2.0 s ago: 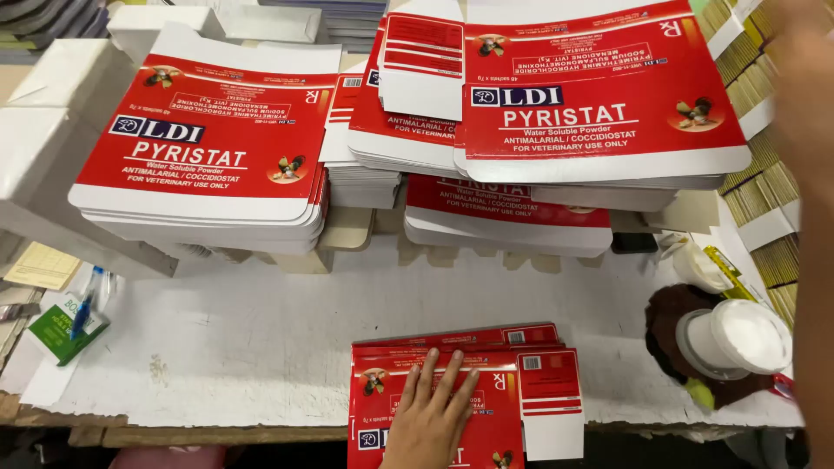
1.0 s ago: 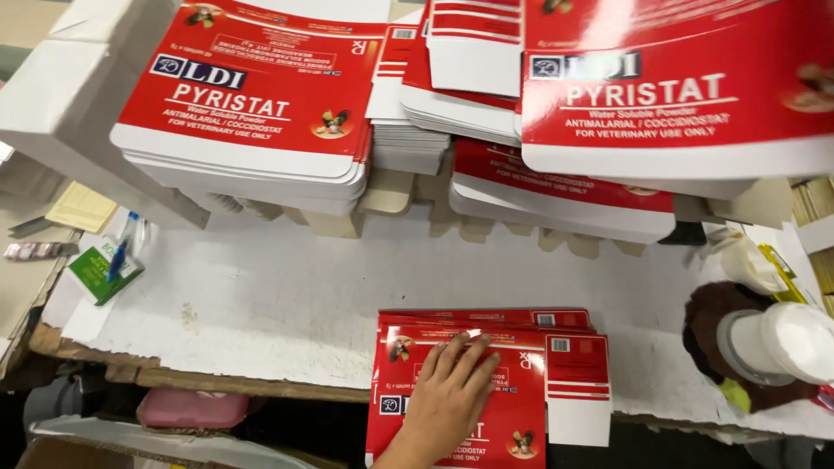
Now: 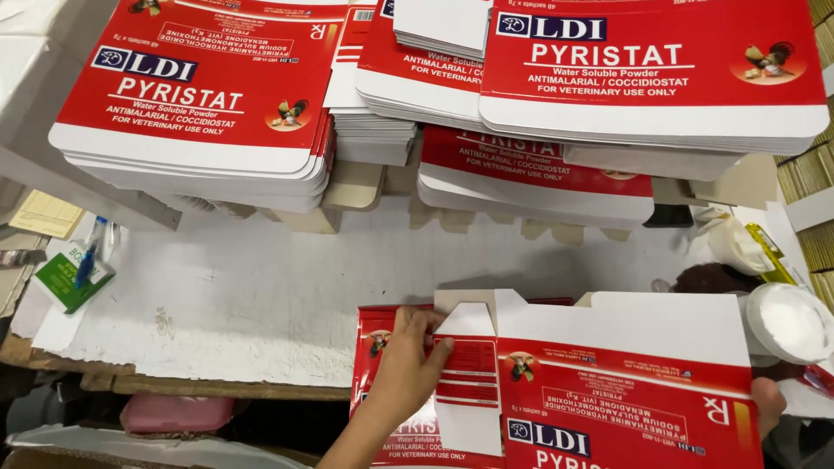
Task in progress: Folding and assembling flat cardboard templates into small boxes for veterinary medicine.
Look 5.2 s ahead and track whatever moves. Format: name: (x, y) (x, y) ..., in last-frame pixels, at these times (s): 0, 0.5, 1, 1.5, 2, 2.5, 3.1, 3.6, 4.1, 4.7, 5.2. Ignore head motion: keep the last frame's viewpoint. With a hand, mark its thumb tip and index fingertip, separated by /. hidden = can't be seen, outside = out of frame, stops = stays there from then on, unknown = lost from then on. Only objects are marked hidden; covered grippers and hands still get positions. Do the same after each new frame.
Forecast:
red and white Pyristat carton: (599, 388) (583, 400) (482, 385) (458, 389) (466, 386) (480, 389) (471, 385) (470, 388) (470, 383) (482, 386) (480, 399)
left hand: (452, 342)/(441, 325) (448, 351)/(437, 350) (423, 363)/(406, 329) (382, 349)/(384, 334) (432, 383)/(392, 324) (431, 379)/(380, 326) (421, 380)/(376, 334) (415, 382)/(374, 333) (428, 385)/(379, 329) stops
right hand: (827, 406)/(768, 321) (748, 419)/(667, 300) (582, 334)/(622, 285) (556, 320)/(558, 282) (568, 326)/(621, 273) (570, 367)/(617, 306) (718, 344)/(763, 323) (721, 356)/(760, 334) (685, 367)/(694, 331) (579, 355)/(586, 319) (420, 364)/(401, 323)

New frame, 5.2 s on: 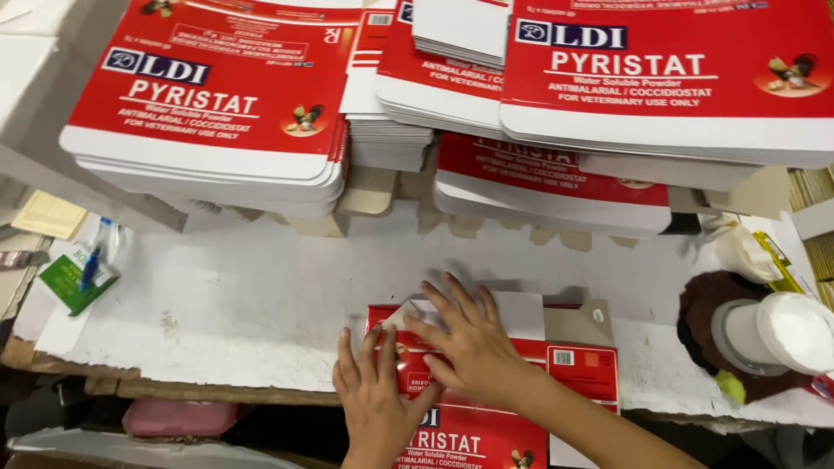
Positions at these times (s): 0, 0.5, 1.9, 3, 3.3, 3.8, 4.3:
red and white Pyristat carton: (489, 397) (454, 390) (483, 390) (498, 393) (386, 393) stops
red and white Pyristat carton: (641, 63) (641, 63) (641, 63) (641, 63) (641, 63) (620, 256) (605, 388)
left hand: (438, 381)/(389, 329) (426, 370)/(388, 341) (434, 368)/(390, 300) (480, 384)/(476, 338) (477, 372)/(488, 336) (474, 373)/(482, 335) (450, 349)/(437, 304)
right hand: (429, 361)/(410, 319) (543, 346)/(573, 298) (499, 398)/(505, 364) (640, 287)/(674, 270) (750, 8)/(763, 41) unknown

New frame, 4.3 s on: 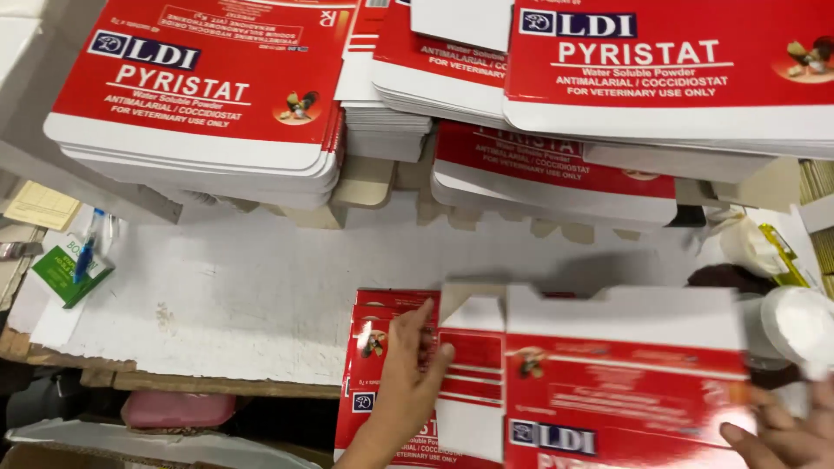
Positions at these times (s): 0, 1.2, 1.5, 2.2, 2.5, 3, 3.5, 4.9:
red and white Pyristat carton: (597, 384) (500, 390) (525, 401) (523, 400) (468, 383) (485, 389) (477, 386) (471, 394)
left hand: (444, 348)/(430, 303) (426, 363)/(408, 331) (431, 357)/(445, 362) (406, 345)/(410, 377) (393, 355)/(393, 342) (431, 375)/(390, 319) (427, 374)/(382, 330) (421, 374)/(376, 330)

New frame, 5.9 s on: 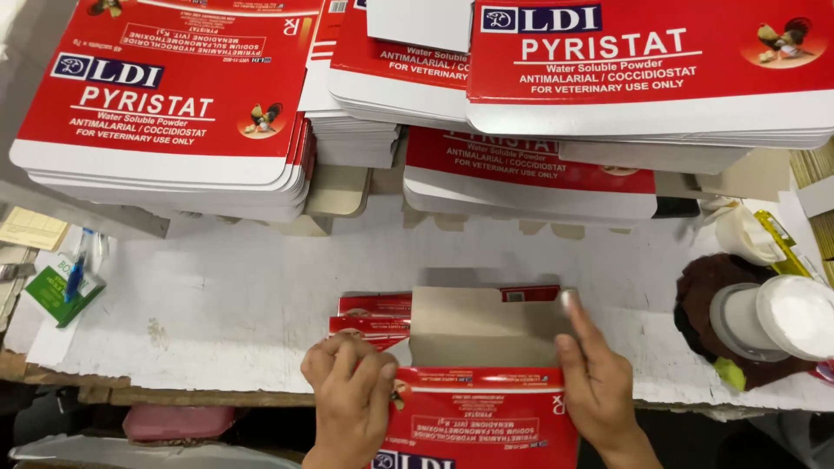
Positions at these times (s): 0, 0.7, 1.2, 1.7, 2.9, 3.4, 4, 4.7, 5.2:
red and white Pyristat carton: (480, 397) (454, 405) (463, 413) (459, 390) stops
red and white Pyristat carton: (620, 55) (620, 55) (620, 55) (620, 55) (623, 14) (611, 1) (643, 374) (566, 402) (485, 391)
left hand: (388, 360)/(391, 362) (421, 367)/(372, 311) (438, 387)/(394, 343) (445, 346)/(388, 286) (475, 372)/(468, 327) (475, 369)/(466, 326) (426, 341)/(427, 307) (416, 337)/(418, 321) (409, 361)/(413, 339)
right hand: (557, 341)/(567, 298) (490, 398)/(486, 369) (602, 354)/(595, 303) (550, 305)/(580, 262) outside outside (783, 405)/(804, 347) (706, 397)/(700, 273) (612, 321)/(617, 282)

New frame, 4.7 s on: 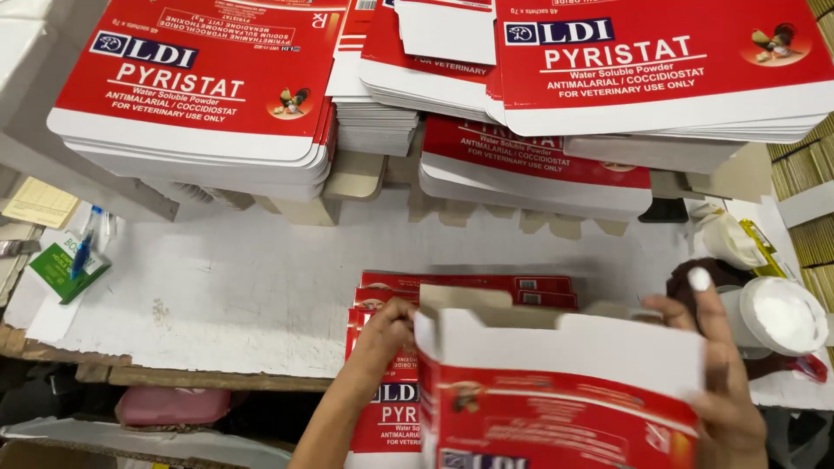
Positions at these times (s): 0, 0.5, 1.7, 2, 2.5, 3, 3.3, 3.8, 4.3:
red and white Pyristat carton: (560, 393) (482, 384) (473, 372) (471, 376) (467, 381) (500, 373) (527, 384) (469, 372) (467, 383)
left hand: (417, 331)/(418, 317) (408, 356)/(412, 336) (431, 370)/(377, 320) (430, 371)/(371, 322) (427, 370)/(371, 324) (416, 355)/(418, 319) (448, 350)/(451, 338) (396, 343)/(379, 315) (436, 363)/(393, 297)
right hand: (691, 388)/(686, 276) (605, 320)/(609, 284) (567, 343)/(578, 300) (508, 343)/(510, 294) (430, 355)/(421, 325) (603, 318)/(657, 270) (626, 341)/(652, 298) (477, 288)/(487, 247) (511, 390)/(519, 362)

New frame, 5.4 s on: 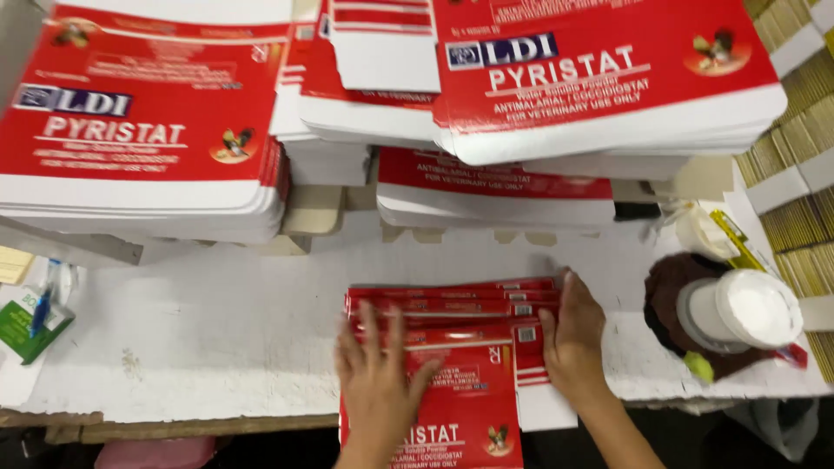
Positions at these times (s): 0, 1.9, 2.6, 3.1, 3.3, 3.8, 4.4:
red and white Pyristat carton: (453, 393) (377, 422) (377, 422) (377, 422) hidden hidden hidden
red and white Pyristat carton: (580, 68) (578, 393) (511, 405) (465, 400) (444, 395) (470, 396) (465, 382)
left hand: (425, 360)/(398, 307) (449, 372)/(427, 316) (401, 382)/(405, 317) (383, 386)/(383, 386) (380, 360)/(360, 312) (418, 385)/(360, 338) (418, 384)/(367, 339)
right hand: (541, 309)/(570, 269) (809, 399)/(827, 333) (598, 338)/(691, 268) (590, 314)/(603, 279) (538, 291)/(567, 256) (569, 360)/(631, 287) (555, 353)/(561, 301)

